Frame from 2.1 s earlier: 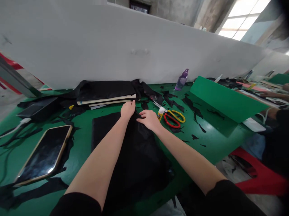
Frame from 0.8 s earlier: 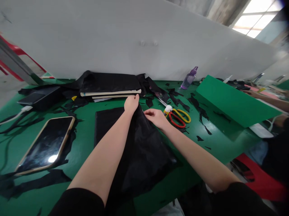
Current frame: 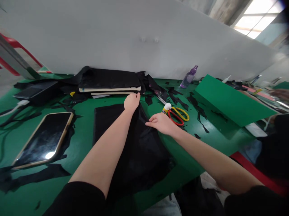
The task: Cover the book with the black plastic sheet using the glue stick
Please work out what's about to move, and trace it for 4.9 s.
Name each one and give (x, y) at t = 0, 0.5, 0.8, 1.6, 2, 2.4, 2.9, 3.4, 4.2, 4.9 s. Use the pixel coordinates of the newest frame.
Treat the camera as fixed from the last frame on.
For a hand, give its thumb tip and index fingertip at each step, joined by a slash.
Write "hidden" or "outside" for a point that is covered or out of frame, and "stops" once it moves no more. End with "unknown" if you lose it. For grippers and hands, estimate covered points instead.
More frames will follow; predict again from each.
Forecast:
left hand: (139, 93)/(139, 100) (142, 95)/(139, 99) (141, 94)/(139, 99) (140, 96)/(139, 99) (140, 96)/(139, 100) (140, 98)/(139, 98) (147, 95)/(145, 94) (146, 108)/(141, 101) (145, 109)/(142, 102) unknown
right hand: (146, 124)/(150, 125) (150, 130)/(151, 130) (152, 135)/(157, 137) (160, 150)/(166, 147) (163, 160)/(167, 154) (164, 161)/(168, 156) (163, 160)/(168, 156) (163, 160)/(168, 156) (167, 162)/(163, 153) (168, 161)/(160, 146)

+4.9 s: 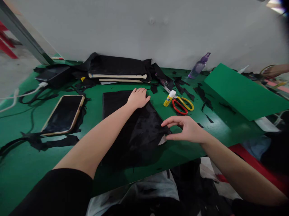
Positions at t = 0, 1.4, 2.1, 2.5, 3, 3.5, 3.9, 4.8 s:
right hand: (168, 139)/(161, 127) (166, 142)/(171, 149) (170, 145)/(169, 147) (170, 148)/(171, 143) (173, 151)/(174, 146) (174, 155)/(180, 150) (177, 162)/(181, 159) (160, 115)/(159, 111)

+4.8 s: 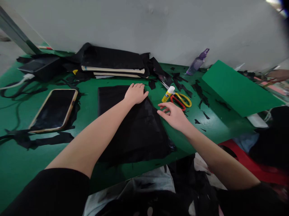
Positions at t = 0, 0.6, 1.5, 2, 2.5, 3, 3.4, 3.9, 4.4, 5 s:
left hand: (148, 91)/(146, 85) (149, 90)/(145, 84) (148, 89)/(147, 88) (145, 86)/(148, 81) (71, 106)/(36, 90) (71, 107)/(42, 97) (71, 107)/(42, 99) (72, 107)/(45, 101) (138, 101)/(141, 97) (147, 91)/(149, 96)
right hand: (159, 111)/(158, 107) (151, 107)/(151, 105) (153, 99)/(151, 95) (153, 94)/(152, 92) (153, 96)/(153, 94) (153, 97)/(153, 94) (153, 98)/(153, 95) (153, 98)/(153, 95) (156, 99)/(154, 94) (157, 98)/(154, 95)

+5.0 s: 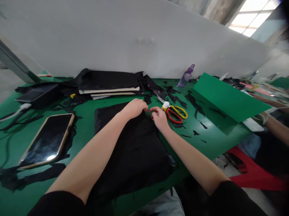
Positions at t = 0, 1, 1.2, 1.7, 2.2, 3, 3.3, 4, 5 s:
black plastic sheet wrapped around a book: (130, 146) (130, 142) (130, 142) (129, 142) (129, 142) (129, 141) (128, 141) (129, 141) (127, 138)
left hand: (143, 109)/(146, 113) (141, 106)/(145, 111) (141, 106)/(144, 111) (141, 106)/(143, 111) (142, 108)/(143, 113) (143, 110)/(143, 113) (143, 110)/(143, 113) (141, 110)/(143, 113) (164, 136)/(166, 140)
right hand: (153, 114)/(150, 112) (149, 115)/(150, 119) (149, 118)/(149, 119) (149, 117)/(148, 119) (147, 123)/(146, 124) (148, 128)/(150, 128) (152, 134)/(153, 128) (164, 155)/(170, 149) (168, 158)/(172, 152)

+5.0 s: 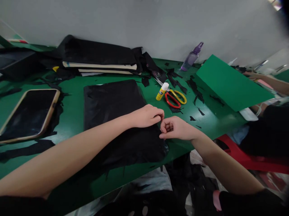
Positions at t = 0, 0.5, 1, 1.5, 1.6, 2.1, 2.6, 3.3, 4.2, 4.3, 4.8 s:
yellow glue stick with white cap: (162, 91) (162, 91) (162, 91) (162, 91) (162, 91) (162, 91) (162, 91) (162, 91) (189, 117) (187, 122) (192, 147)
left hand: (159, 118)/(161, 123) (157, 121)/(155, 127) (157, 120)/(156, 127) (156, 121)/(155, 127) (156, 121)/(155, 127) (156, 121)/(154, 127) (157, 123)/(155, 128) (157, 123)/(155, 129) (162, 135)/(160, 135) stops
right hand: (161, 139)/(166, 134) (161, 138)/(160, 131) (158, 133)/(160, 128) (160, 138)/(161, 136) (162, 142)/(162, 136) (169, 147)/(179, 145) (173, 153)/(178, 154) (161, 101)/(157, 95) (190, 130)/(188, 117) (185, 134)/(183, 126) (173, 146)/(178, 143)

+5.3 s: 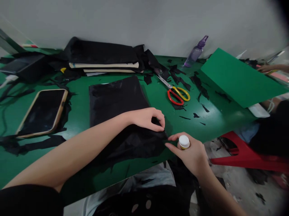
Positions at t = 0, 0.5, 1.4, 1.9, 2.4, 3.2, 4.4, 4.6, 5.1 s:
black plastic sheet wrapped around a book: (122, 113) (125, 114) (120, 108) (119, 106) (118, 105) (117, 106) stops
yellow glue stick with white cap: (183, 143) (186, 140) (160, 108) (149, 97) (153, 96) (169, 127) (169, 131) (168, 129) (169, 126)
left hand: (163, 130)/(163, 132) (165, 133)/(165, 133) (124, 138)/(131, 129) (85, 83)/(79, 78) (95, 80)/(90, 73) (150, 110)/(154, 116) (151, 111)/(153, 120) (150, 111)/(152, 119) (140, 102)/(151, 100)
right hand: (168, 143)/(172, 141) (171, 140)/(173, 135) (150, 109)/(149, 109) (142, 99)/(145, 101) (145, 99)/(144, 96) (160, 131)/(165, 130) (160, 135)/(158, 130) (159, 131)/(157, 128) (159, 130)/(160, 128)

